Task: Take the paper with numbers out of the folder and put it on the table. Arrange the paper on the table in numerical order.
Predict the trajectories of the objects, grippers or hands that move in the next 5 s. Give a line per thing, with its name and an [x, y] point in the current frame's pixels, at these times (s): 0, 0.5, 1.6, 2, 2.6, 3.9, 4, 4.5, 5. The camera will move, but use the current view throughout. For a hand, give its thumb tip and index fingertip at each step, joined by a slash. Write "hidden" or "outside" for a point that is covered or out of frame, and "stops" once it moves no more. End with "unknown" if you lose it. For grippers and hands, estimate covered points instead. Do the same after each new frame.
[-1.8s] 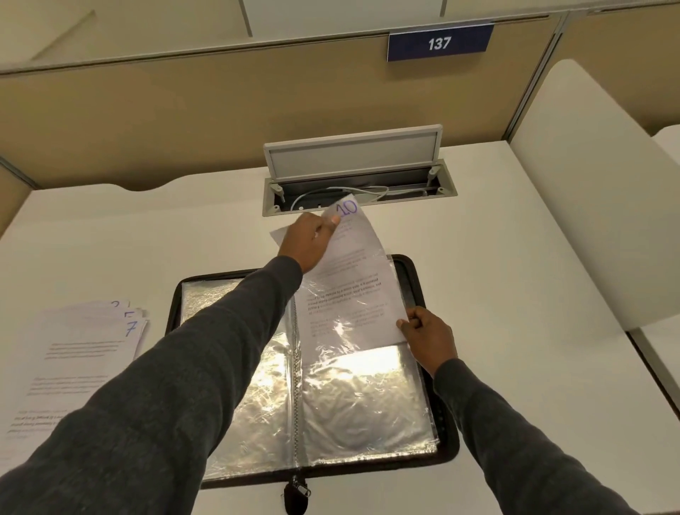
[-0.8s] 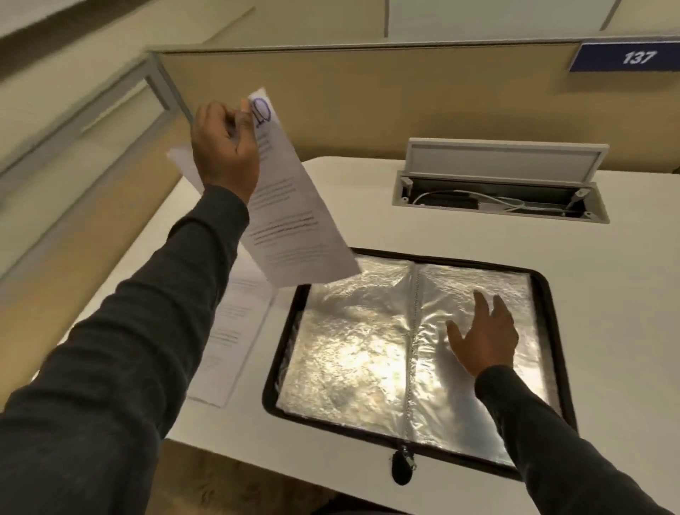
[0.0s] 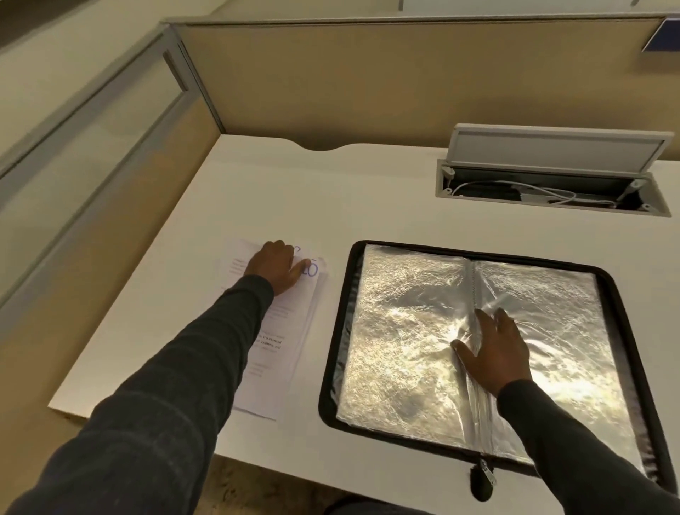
black zip folder with plastic sleeves: [474, 356] [474, 356] [540, 370] [582, 383] [587, 393] [530, 367] stops
stack of numbered papers: [271, 366] [271, 366] [271, 366] [271, 366] [271, 366] [245, 326] [247, 322] [237, 270] [214, 256]
paper sheet numbered 10: [271, 324] [260, 325] [255, 330] [255, 330] [255, 330] [271, 332] [272, 331] [273, 283] [264, 265]
left hand: [305, 261]/[286, 267] [313, 271]/[298, 264] [434, 340]/[399, 319] [469, 353]/[431, 327] [415, 345]/[388, 315] [238, 301]/[232, 299] [229, 303]/[236, 295] [229, 281]/[230, 265] [222, 273]/[209, 244]
right hand: [455, 343]/[479, 313] [450, 340]/[476, 314] [502, 351]/[531, 320] [540, 364]/[569, 334] [464, 350]/[497, 315] [293, 312]/[322, 295] [298, 310]/[325, 294] [308, 278]/[309, 270] [306, 262]/[310, 245]

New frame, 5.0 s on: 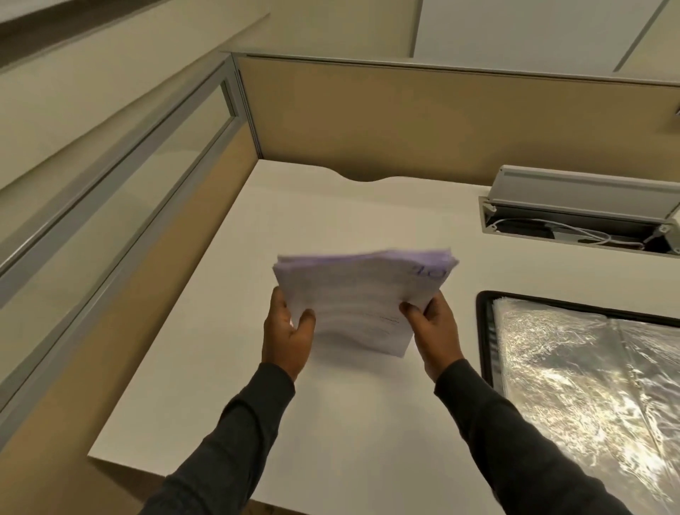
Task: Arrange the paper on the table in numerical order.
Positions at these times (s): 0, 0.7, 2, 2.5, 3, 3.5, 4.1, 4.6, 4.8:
stack of numbered papers: [359, 301] [361, 288] [362, 290] [360, 303] [345, 315] [387, 361] [394, 355] [407, 371] [418, 379]
paper sheet numbered 10: [359, 303] [361, 290] [362, 292] [360, 304] [345, 315] [386, 361] [394, 355] [407, 371] [406, 373]
left hand: [310, 310]/[300, 278] [315, 306]/[314, 283] [303, 261]/[317, 253] [292, 298]/[293, 289] [307, 254]/[320, 247] [357, 302]/[329, 286] [347, 351]/[334, 347] [357, 355]/[347, 370] [356, 360]/[352, 380]
right hand: [401, 300]/[403, 283] [398, 303]/[397, 281] [419, 286]/[410, 282] [423, 315]/[423, 301] [427, 321]/[404, 317] [409, 376]/[408, 363] [434, 372]/[431, 355] [448, 385]/[445, 369] [461, 387]/[457, 372]

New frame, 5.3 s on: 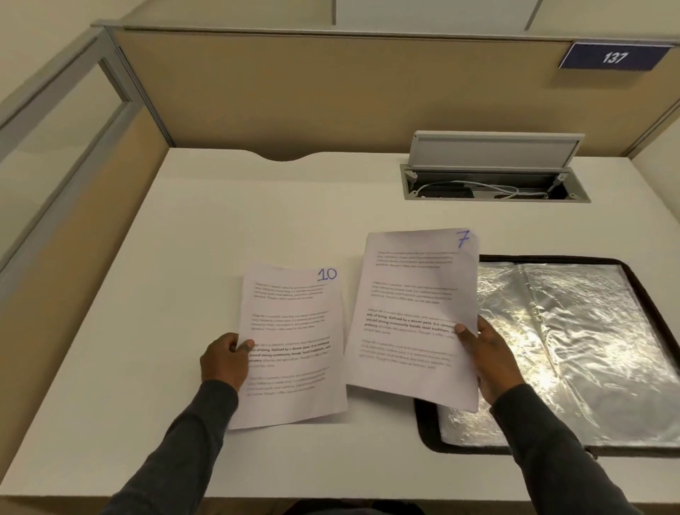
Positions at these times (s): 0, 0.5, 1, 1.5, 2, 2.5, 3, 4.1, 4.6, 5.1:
stack of numbered papers: [416, 316] [471, 302] [422, 324] [366, 346] [352, 346] [344, 341] [327, 345] [391, 319] [376, 328] [354, 337]
paper sheet numbered 10: [289, 345] [339, 355] [348, 425] stops
paper sheet numbered 7: [416, 316] [474, 304] [423, 328] [363, 350] [266, 338] [185, 354] [156, 354] [156, 354] [137, 344] [129, 355]
paper sheet numbered 8: hidden hidden hidden hidden [341, 349] [323, 344] [303, 348] [269, 351] [246, 353] [223, 356]
paper sheet numbered 9: hidden hidden hidden hidden hidden hidden hidden [352, 326] [333, 334] [302, 342]
left hand: [249, 342]/[245, 357] [298, 345]/[289, 360] [307, 337]/[287, 329] [304, 338]/[296, 352] [215, 341]/[221, 346] [127, 352]/[135, 349] [239, 331]/[228, 341] [243, 348]/[213, 329] [219, 352]/[190, 327] [242, 344]/[221, 331]
right hand: [456, 325]/[454, 311] [510, 318]/[506, 302] [464, 336]/[460, 321] [405, 348]/[402, 331] [372, 342]/[368, 329] [381, 336]/[377, 324] [365, 340]/[361, 328] [423, 320]/[421, 309] [413, 329]/[411, 317] [389, 335]/[388, 322]

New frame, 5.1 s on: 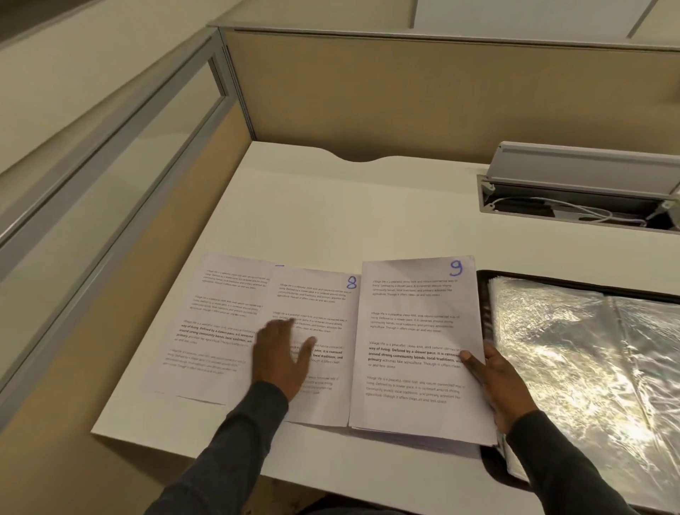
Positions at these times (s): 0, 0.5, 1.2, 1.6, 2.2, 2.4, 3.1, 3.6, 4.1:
stack of numbered papers: [421, 346] [418, 356] [522, 327] [481, 327] [421, 357] [414, 360] [386, 361] [374, 353] [402, 351]
paper sheet numbered 7: [218, 329] [218, 329] [218, 329] [218, 329] [218, 329] [207, 328] [195, 332] stops
paper sheet numbered 8: [308, 345] [292, 338] [292, 338] [292, 338] [302, 332] [289, 344] [289, 325] stops
paper sheet numbered 9: [421, 346] [427, 358] [384, 375] [381, 379] [334, 394] stops
paper sheet numbered 5: hidden hidden [522, 327] [481, 327] [421, 357] [414, 360] [386, 361] [374, 353] [331, 353]
left hand: [312, 336]/[291, 319] [354, 344]/[346, 358] [323, 356]/[313, 362] [323, 358]/[303, 340] [328, 357]/[294, 318] [288, 346]/[244, 318] [282, 359]/[233, 324] [323, 336]/[310, 347] [283, 331]/[282, 345]
right hand: [461, 351]/[459, 337] [466, 364]/[461, 343] [565, 339]/[562, 327] [525, 340]/[523, 325] [457, 358]/[457, 345] [451, 361]/[446, 348] [424, 357]/[421, 343] [409, 349]/[410, 336] [420, 345]/[418, 332]

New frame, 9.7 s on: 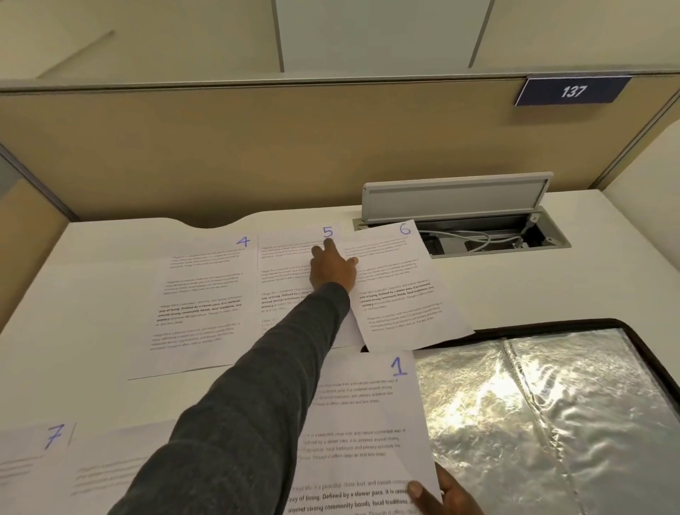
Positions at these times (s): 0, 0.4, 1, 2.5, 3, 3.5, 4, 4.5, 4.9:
stack of numbered papers: [361, 446] [345, 441] [263, 412] [202, 404] [182, 399] hidden hidden hidden hidden
paper sheet numbered 1: [361, 446] [340, 446] [240, 422] [33, 332] outside stops
paper sheet numbered 2: hidden hidden hidden [202, 404] [182, 399] [126, 370] [101, 344] [90, 349] [91, 347]
paper sheet numbered 3: hidden hidden hidden hidden hidden [201, 396] [202, 364] [205, 341] [199, 331]
left hand: [354, 258]/[331, 246] [340, 273]/[325, 274] [195, 388]/[175, 417] [117, 340]/[88, 315] [132, 367]/[101, 384] [76, 340]/[65, 358] [48, 321]/[37, 320] [85, 351]/[50, 323] [88, 351]/[42, 315]
right hand: outside/[392, 463] [390, 476]/[391, 435] [311, 405]/[313, 387] [241, 386]/[244, 379] [219, 384]/[227, 376] [226, 376]/[233, 366] [233, 349]/[242, 338] [231, 325]/[248, 320] [207, 343]/[239, 299]

